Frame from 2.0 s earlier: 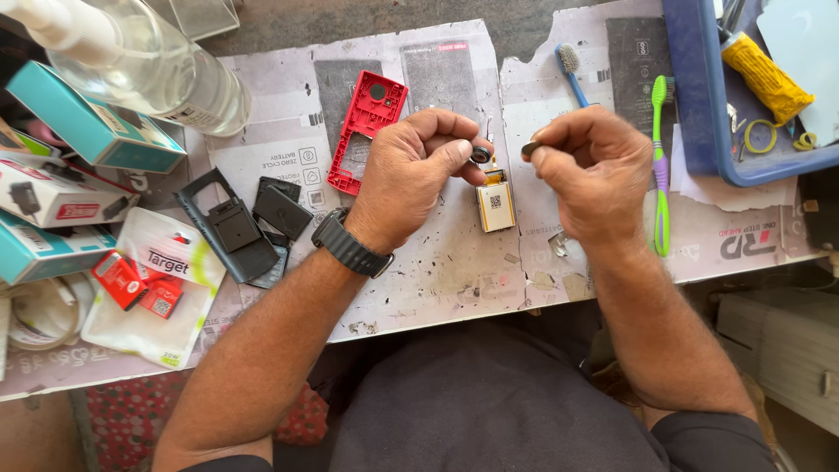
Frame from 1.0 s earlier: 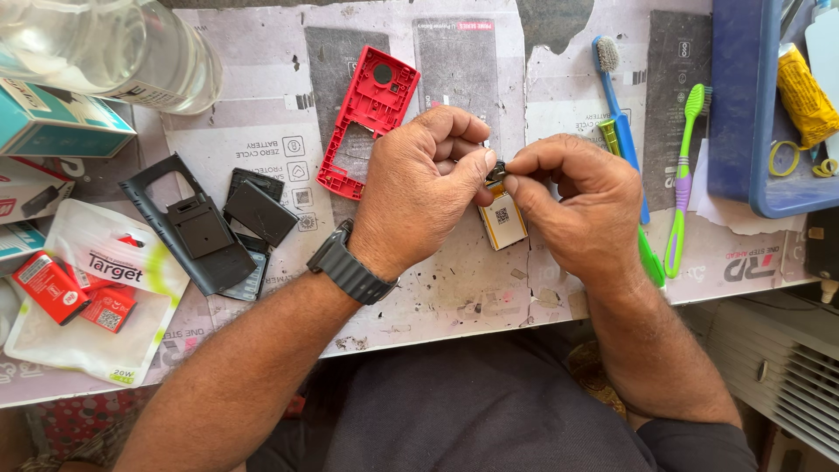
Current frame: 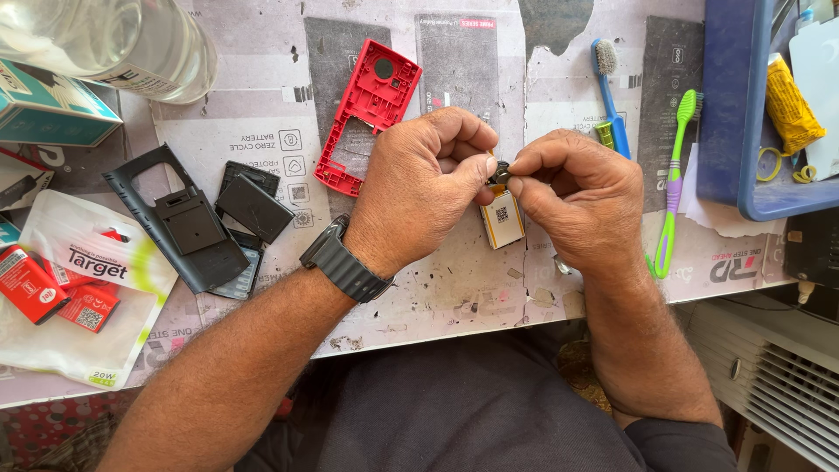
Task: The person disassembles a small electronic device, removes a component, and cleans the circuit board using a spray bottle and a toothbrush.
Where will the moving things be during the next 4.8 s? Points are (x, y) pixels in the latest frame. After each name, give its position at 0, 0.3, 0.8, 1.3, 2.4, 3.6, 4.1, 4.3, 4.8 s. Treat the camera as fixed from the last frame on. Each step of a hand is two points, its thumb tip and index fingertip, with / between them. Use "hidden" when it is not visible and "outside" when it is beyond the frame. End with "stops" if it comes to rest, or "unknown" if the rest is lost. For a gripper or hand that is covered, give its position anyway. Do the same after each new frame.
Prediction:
thin round speaker cover disc: (503, 169) (509, 169) (514, 172) (538, 159) (554, 144) (516, 183) (514, 187) (512, 183) (510, 180)
left hand: (489, 160)/(494, 148) (492, 166)/(514, 154) (499, 175)/(514, 160) (491, 167)/(511, 145) (489, 157)/(504, 143) (493, 164)/(504, 148) (490, 159)/(503, 150) (497, 162)/(507, 156) (504, 161)/(509, 165)
right hand: (515, 180)/(516, 169) (517, 176)/(519, 161) (525, 175)/(523, 156) (553, 165)/(542, 129) (574, 150)/(556, 113) (533, 186)/(540, 160) (528, 189)/(550, 154) (522, 191)/(550, 155) (517, 182)/(557, 147)

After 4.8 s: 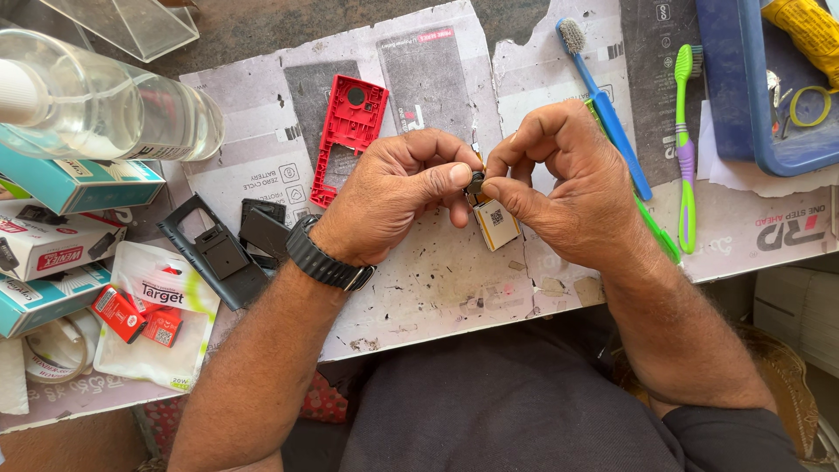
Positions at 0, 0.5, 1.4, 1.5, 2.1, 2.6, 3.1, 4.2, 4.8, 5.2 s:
small round black speaker: (475, 181) (475, 175) (474, 172) (474, 174) (478, 177) (477, 178) (474, 166) (491, 151) (487, 149) (480, 145)
left hand: (464, 169)/(477, 170) (469, 186)/(480, 168) (468, 185)/(473, 162) (471, 187)/(476, 164) (477, 179)/(475, 171) (474, 180)/(471, 177) (454, 150)/(470, 147) (454, 154)/(453, 131) (466, 166)/(467, 137) (472, 167)/(468, 135)
right hand: (489, 186)/(517, 146) (488, 181)/(517, 140) (485, 180)/(490, 168) (487, 180)/(494, 173) (486, 193)/(488, 181) (475, 187)/(487, 184) (489, 170)/(484, 164) (494, 159)/(500, 134) (490, 160)/(494, 139) (489, 143)/(494, 136)

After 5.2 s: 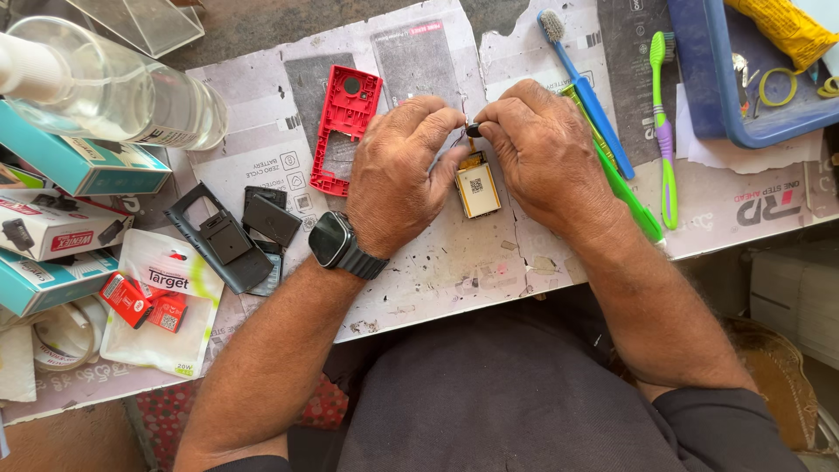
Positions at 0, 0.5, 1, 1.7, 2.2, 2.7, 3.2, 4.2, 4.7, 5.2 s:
phone circuit board with small screen: (477, 187) (477, 187) (477, 187) (477, 187) (477, 187) (477, 187) (477, 187) (477, 187) (469, 251) (462, 245)
small round black speaker: (472, 130) (466, 136) (461, 137) (464, 133) (468, 134) (472, 142) (463, 132) (444, 163) stops
left hand: (465, 151)/(460, 119) (466, 146)/(464, 132) (454, 138)/(452, 140) (470, 153)/(461, 127) (456, 129)/(461, 136) (451, 122)/(455, 121) (460, 140)/(460, 128) (448, 193)/(431, 168) (448, 277)/(434, 250) (438, 256)/(447, 232)
right hand: (481, 128)/(485, 122) (475, 140)/(477, 127) (469, 148)/(475, 126) (467, 143)/(473, 128) (477, 142)/(476, 130) (482, 147)/(483, 143) (479, 136)/(487, 126) (488, 273)/(488, 213) (495, 270)/(475, 225) (498, 239)/(487, 213)

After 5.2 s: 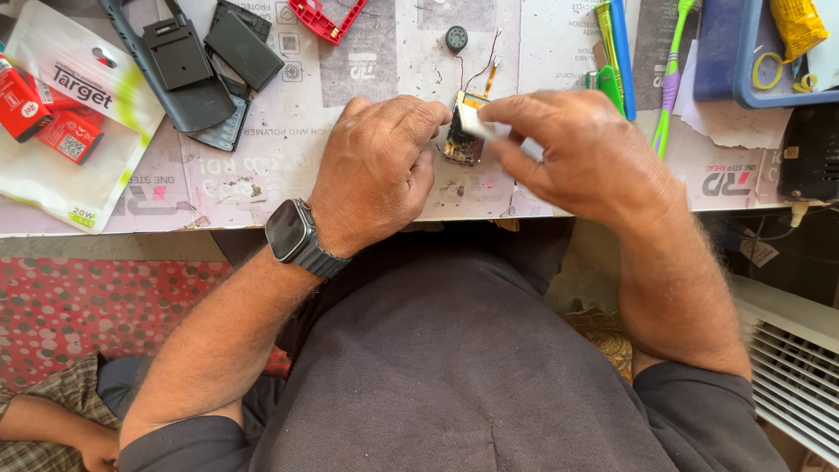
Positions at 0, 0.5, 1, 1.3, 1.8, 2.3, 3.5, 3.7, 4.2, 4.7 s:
phone circuit board with small screen: (465, 130) (466, 105) (459, 104) (447, 97) (455, 103) (474, 107) (463, 73) (465, 76) (472, 80) (475, 87)
small round black speaker: (456, 38) (456, 38) (456, 38) (456, 38) (463, 39) (460, 64) hidden hidden hidden hidden
left hand: (425, 150)/(445, 119) (485, 148)/(454, 88) (468, 136)/(456, 71) (471, 115)/(470, 71) (468, 130)/(472, 68) (457, 95)/(470, 93) (457, 69)/(460, 58) (457, 73)/(460, 62) (465, 79)/(465, 63) (462, 84)/(464, 69)
right hand: (494, 143)/(489, 113) (524, 63)/(537, 43) (522, 130)/(546, 92) (514, 127)/(527, 89) (490, 96)/(503, 82) (499, 88)/(519, 68) (497, 131)/(496, 108) (489, 137)/(482, 122) (496, 144)/(478, 135) (490, 155)/(467, 134)

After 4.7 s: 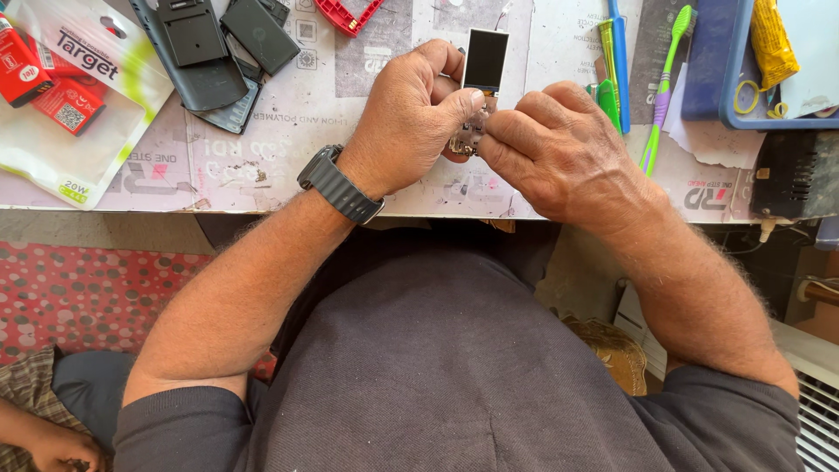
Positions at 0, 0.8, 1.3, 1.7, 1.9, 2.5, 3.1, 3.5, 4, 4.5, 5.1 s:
phone circuit board with small screen: (478, 94) (487, 103) (489, 105) (489, 109) (486, 108) (489, 107) (488, 112) (486, 112) (486, 115) (487, 117) (486, 104)
left hand: (476, 90)/(477, 76) (486, 108)/(479, 99) (484, 111)/(480, 103) (484, 115)/(479, 105) (484, 117)/(475, 108) (491, 111)/(480, 102) (483, 115)/(480, 106) (480, 115)/(480, 108) (483, 117)/(480, 107) (482, 117)/(480, 106) (473, 111)/(476, 98)
right hand: (498, 159)/(478, 138) (494, 161)/(481, 147) (487, 155)/(491, 145) (494, 154)/(493, 146) (497, 155)/(497, 150) (487, 179)/(494, 148) (489, 157)/(480, 153) (479, 161)/(483, 151) (477, 162)/(484, 153) (473, 162)/(483, 152) (513, 145)/(518, 134)

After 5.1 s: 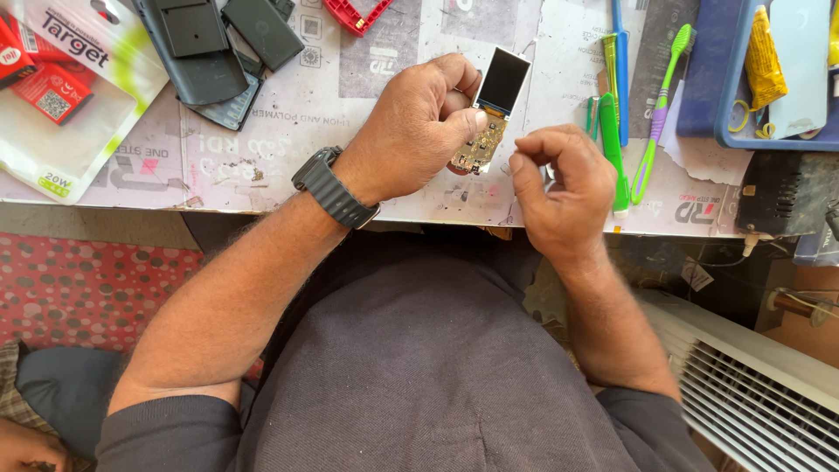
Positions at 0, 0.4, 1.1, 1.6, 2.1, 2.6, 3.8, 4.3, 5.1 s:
phone circuit board with small screen: (492, 111) (494, 98) (485, 83) (506, 68) (525, 59) (519, 59) (514, 70) (523, 75) (522, 68)
green utility knife: (613, 152) (613, 152) (613, 152) (613, 152) (613, 152) (613, 152) (613, 152) (632, 150) (641, 161)
left hand: (478, 117)/(482, 105) (484, 104)/(486, 85) (481, 91)/(489, 71) (505, 73)/(516, 54) (521, 64)/(540, 49) (515, 64)/(535, 51) (508, 73)/(530, 61) (514, 78)/(539, 65) (513, 111)/(535, 58)
right hand: (516, 153)/(522, 143) (502, 131)/(515, 114) (501, 122)/(522, 102) (678, 154)/(701, 131) (759, 175)/(772, 161) (677, 159)/(696, 152) (640, 152)/(649, 157) (635, 157)/(665, 113) (671, 237)/(687, 107)

